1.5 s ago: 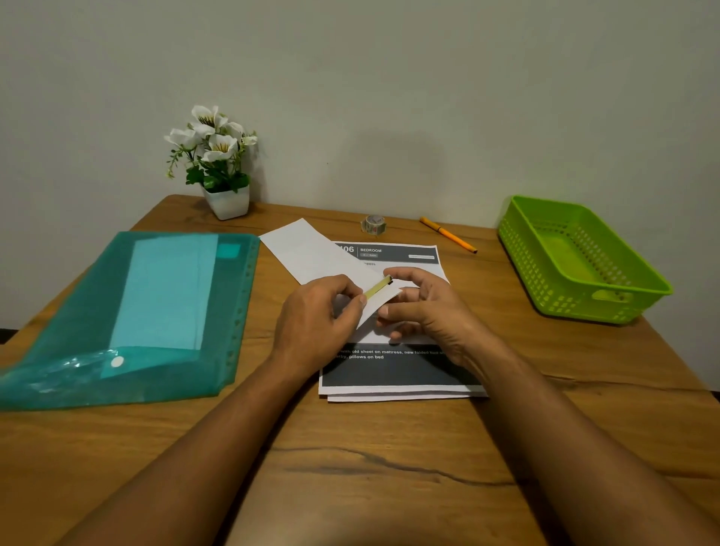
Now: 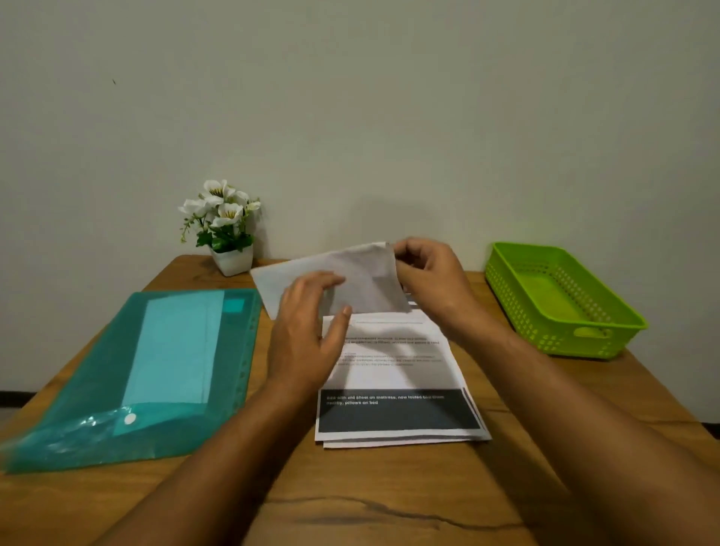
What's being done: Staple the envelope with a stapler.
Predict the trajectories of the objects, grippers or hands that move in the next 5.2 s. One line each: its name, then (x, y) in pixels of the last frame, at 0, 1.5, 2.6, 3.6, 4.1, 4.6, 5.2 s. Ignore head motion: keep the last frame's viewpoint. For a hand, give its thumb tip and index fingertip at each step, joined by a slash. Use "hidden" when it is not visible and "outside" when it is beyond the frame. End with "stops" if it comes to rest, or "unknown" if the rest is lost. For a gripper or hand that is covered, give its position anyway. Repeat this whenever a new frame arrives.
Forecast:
white envelope: (334, 281) (388, 282) (411, 371) (407, 389) (399, 384) (399, 390) (408, 380)
left hand: (347, 305)/(342, 278) (370, 205)/(387, 189) (329, 334)/(317, 348) (325, 346)/(318, 345) stops
right hand: (384, 261)/(381, 267) (420, 208)/(424, 197) (410, 347)/(407, 327) (352, 333)/(340, 326) (351, 334)/(338, 325) (343, 342)/(334, 337) (337, 348)/(328, 345)

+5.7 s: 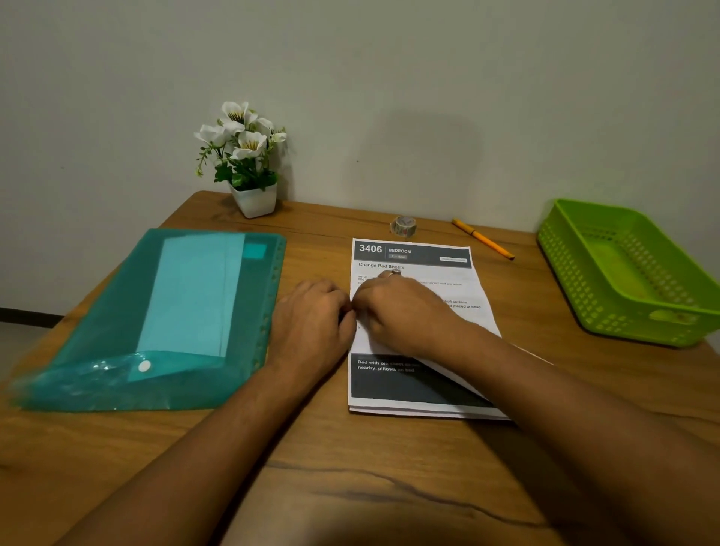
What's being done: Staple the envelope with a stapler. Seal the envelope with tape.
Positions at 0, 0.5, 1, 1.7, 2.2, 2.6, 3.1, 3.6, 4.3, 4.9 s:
white envelope: (446, 358) (436, 349) (436, 351) (440, 343) (398, 284) (365, 299) stops
small roll of patterned tape: (404, 226) (404, 226) (404, 226) (404, 226) (404, 226) (404, 226) (404, 226) (412, 226) (407, 287) (407, 295)
left hand: (350, 306)/(345, 308) (352, 305)/(347, 306) (352, 305)/(347, 306) (366, 312)/(360, 293) (311, 278)/(321, 273) (295, 312)/(294, 292) (382, 241)/(369, 216) (419, 230)/(405, 225) (411, 294)/(397, 295) (411, 303)/(400, 302)
right hand: (363, 306)/(363, 313) (380, 288)/(374, 287) (380, 290)/(373, 290) (452, 329)/(440, 304) (460, 249)/(442, 234) (436, 311)/(435, 295) (437, 308)/(437, 298) (437, 307)/(436, 295) (438, 310)/(439, 298) (424, 300)/(420, 299)

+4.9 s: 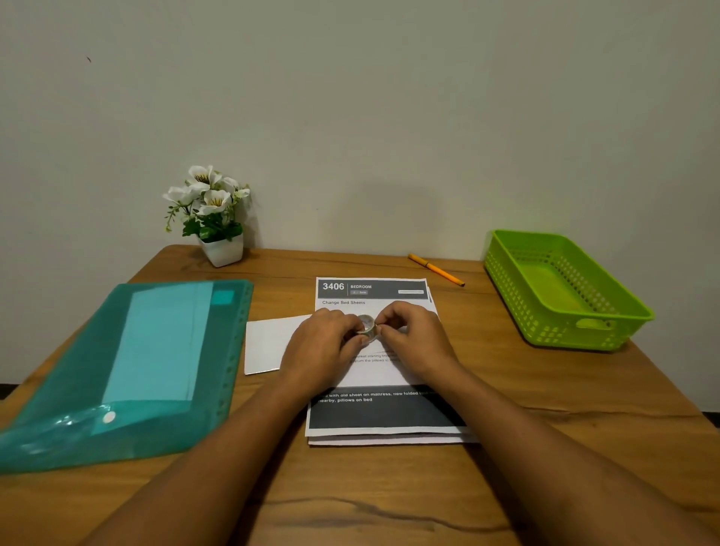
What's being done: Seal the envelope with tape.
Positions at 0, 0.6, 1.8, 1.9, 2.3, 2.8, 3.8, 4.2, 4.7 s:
small roll of patterned tape: (366, 325) (364, 324) (358, 300) (355, 284) (359, 258) stops
left hand: (368, 332)/(360, 333) (368, 331)/(358, 333) (357, 307)/(355, 308) (357, 289)/(353, 295) (363, 256)/(356, 264) (370, 261)/(371, 255) (378, 325)/(373, 294) (376, 323)/(382, 306) (375, 324)/(382, 309)
right hand: (381, 328)/(377, 328) (376, 332)/(376, 329) (394, 322)/(393, 329) (393, 322)/(394, 328) (387, 327)/(394, 330) (393, 322)/(399, 324) (387, 311)/(393, 312) stops

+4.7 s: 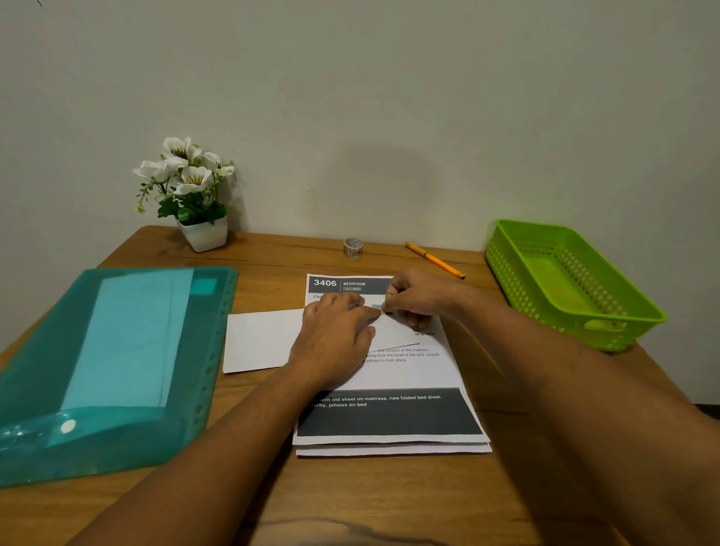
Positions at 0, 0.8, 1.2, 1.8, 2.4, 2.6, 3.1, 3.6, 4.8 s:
right hand: (384, 305)/(389, 311) (385, 305)/(391, 311) (399, 305)/(391, 301) (391, 327)/(376, 311) (397, 330)/(375, 305) (396, 333)/(376, 300) (401, 330)/(387, 293) (396, 333)/(376, 304) (396, 326)/(388, 297)

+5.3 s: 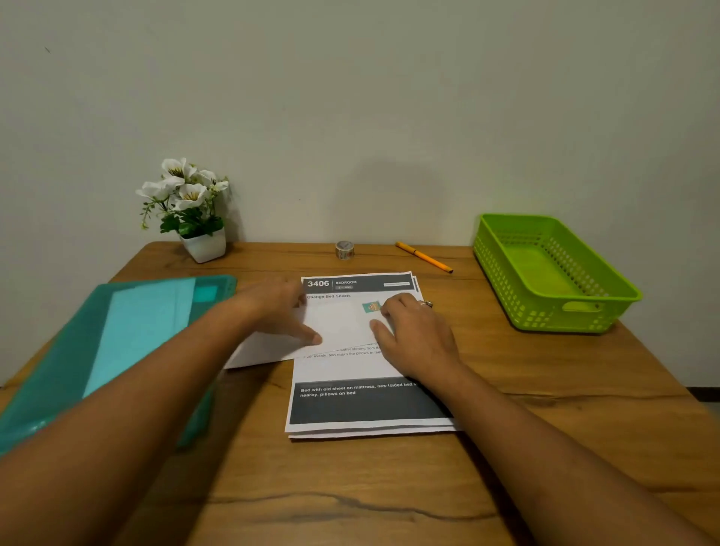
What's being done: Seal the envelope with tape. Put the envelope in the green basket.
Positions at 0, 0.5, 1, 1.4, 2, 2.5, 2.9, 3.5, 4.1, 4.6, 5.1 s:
white envelope: (321, 331) (330, 328) (361, 255) (392, 238) (564, 229) (543, 272) (547, 277) stops
small piece of patterned tape: (371, 306) (388, 302) (440, 273) (468, 270) (605, 264) (579, 285) stops
left hand: (321, 339)/(307, 302) (315, 317)/(316, 301) (292, 228)/(290, 190) (307, 200)/(303, 210) (509, 218)/(510, 206) (516, 273)/(518, 265) (433, 276)/(436, 266) (332, 306)/(331, 282) (375, 305)/(379, 282) (334, 291)/(318, 261) (333, 295)/(323, 254)
right hand: (376, 316)/(384, 309) (388, 324)/(400, 273) (449, 276)/(446, 275) (480, 276)/(475, 276) (627, 277)/(620, 270) (595, 286)/(610, 285) (512, 281)/(518, 279) (325, 346)/(333, 309) (378, 306)/(396, 273) (375, 302)/(409, 263) (379, 296)/(405, 246)

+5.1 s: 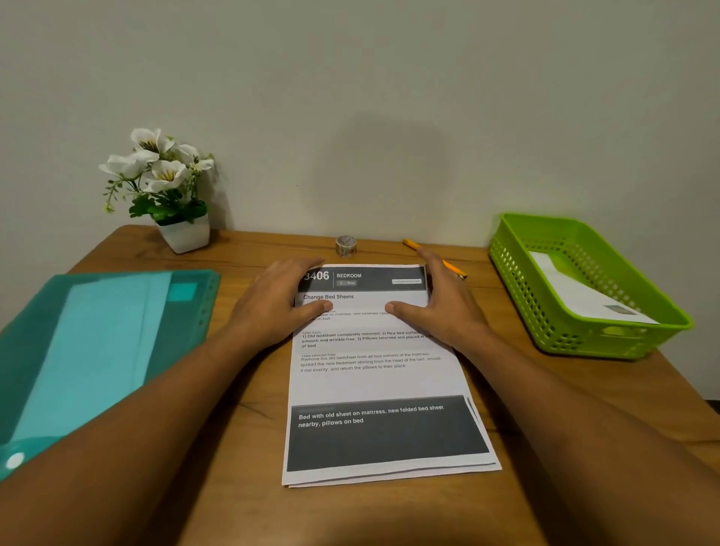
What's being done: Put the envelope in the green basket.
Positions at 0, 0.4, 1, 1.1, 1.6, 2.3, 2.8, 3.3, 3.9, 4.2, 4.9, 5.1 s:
printed sheet headed 3406: (377, 360) (377, 363) (369, 372) (368, 373) (370, 371) (372, 370) (364, 371) (377, 371) (384, 355) (381, 359) (370, 361) (365, 362)
left hand: (331, 303)/(322, 253) (332, 304)/(319, 251) (348, 317)/(338, 304) (346, 315)/(337, 308) (344, 331)/(342, 305) (351, 329)/(326, 289) (346, 328)/(337, 291) (360, 343)/(341, 299) (360, 327)/(363, 295) (352, 342)/(369, 319) (367, 354)/(370, 315) (349, 348)/(341, 304)
right hand: (384, 306)/(417, 247) (401, 302)/(412, 263) (392, 309)/(404, 317) (396, 310)/(402, 322) (393, 338)/(398, 320) (387, 338)/(412, 300) (370, 337)/(395, 299) (392, 348)/(406, 306) (418, 318)/(412, 305) (416, 339)/(407, 326) (375, 356)/(390, 314) (384, 354)/(406, 313)

